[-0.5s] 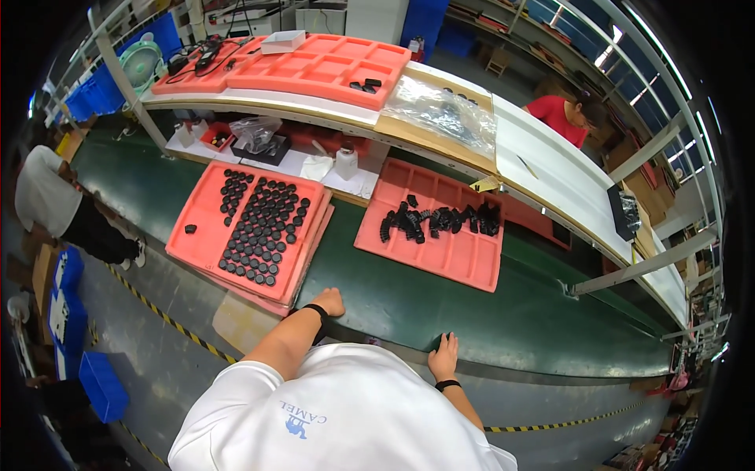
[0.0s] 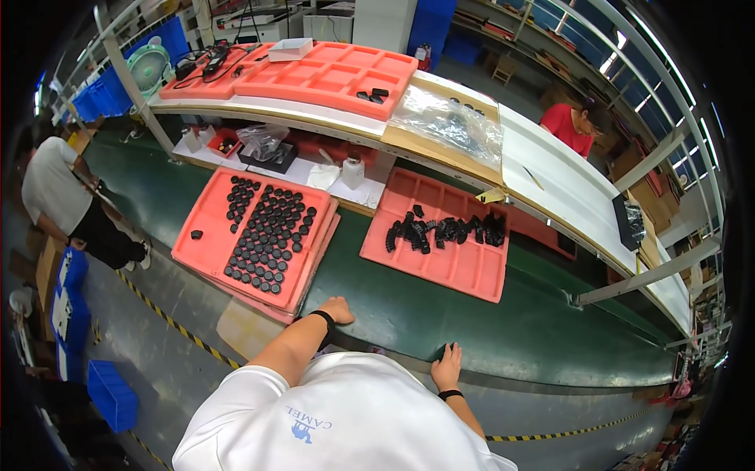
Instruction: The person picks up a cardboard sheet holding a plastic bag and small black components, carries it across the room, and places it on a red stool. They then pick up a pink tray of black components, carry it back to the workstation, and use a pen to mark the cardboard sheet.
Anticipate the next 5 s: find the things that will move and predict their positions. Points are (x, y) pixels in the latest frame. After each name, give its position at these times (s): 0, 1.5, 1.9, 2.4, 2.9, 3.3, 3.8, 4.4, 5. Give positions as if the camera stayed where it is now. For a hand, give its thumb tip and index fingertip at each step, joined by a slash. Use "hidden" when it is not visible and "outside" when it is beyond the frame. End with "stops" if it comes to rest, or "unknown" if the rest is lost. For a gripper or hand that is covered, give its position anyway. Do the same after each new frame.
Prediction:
pink tray of stacked black components: (439, 234) (438, 236) (446, 254) (454, 304) (422, 317) (376, 249) (387, 92) (371, 85) (382, 81)
left hand: (349, 318)/(340, 305) (362, 256)/(353, 250) (364, 275)/(359, 269) (362, 316)/(362, 305) (308, 358)/(315, 332) (238, 319)/(256, 269) (255, 104)/(265, 97) (258, 101)/(263, 100) (381, 122)/(393, 139)
right hand: (438, 361)/(448, 345) (496, 272)/(494, 274) (502, 299)/(502, 297) (508, 368)/(508, 364) (523, 396)/(519, 398) (557, 357)/(551, 358) (513, 148)/(512, 157) (457, 118)/(461, 127) (452, 119)/(452, 124)

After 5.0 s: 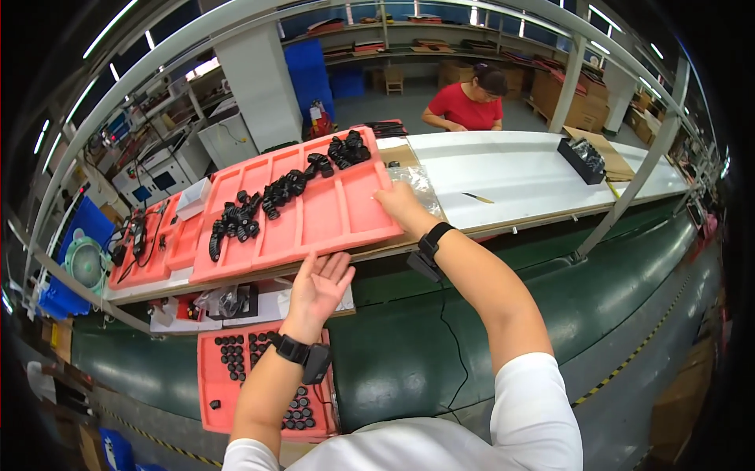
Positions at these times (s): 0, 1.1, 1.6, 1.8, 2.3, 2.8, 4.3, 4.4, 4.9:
pink tray of stacked black components: (289, 203) (298, 205) (298, 206) (303, 204) (302, 200) (309, 196) (304, 200) (305, 202) (290, 210)
black and yellow pen: (478, 197) (478, 197) (478, 197) (481, 198) (496, 186) (576, 189) stops
cardboard sheet with plastic bag and black parts: (401, 183) (404, 195) (410, 199) (410, 199) (410, 199) (410, 199) (442, 189) stops
left hand: (311, 250)/(332, 252) (308, 244)/(316, 233) (306, 246)/(313, 235) (307, 246)/(314, 235) (295, 252)/(302, 244) (294, 255)/(297, 249) (314, 256)/(318, 249) (320, 257)/(324, 251) (334, 249)/(334, 239)
right hand: (374, 192)/(377, 195) (403, 244)/(393, 234) (450, 219)/(447, 208) (489, 204)/(488, 198) (501, 192)/(500, 196) (577, 190)/(574, 190) (490, 236)/(487, 218) (491, 236)/(487, 217) (496, 234)/(488, 218)

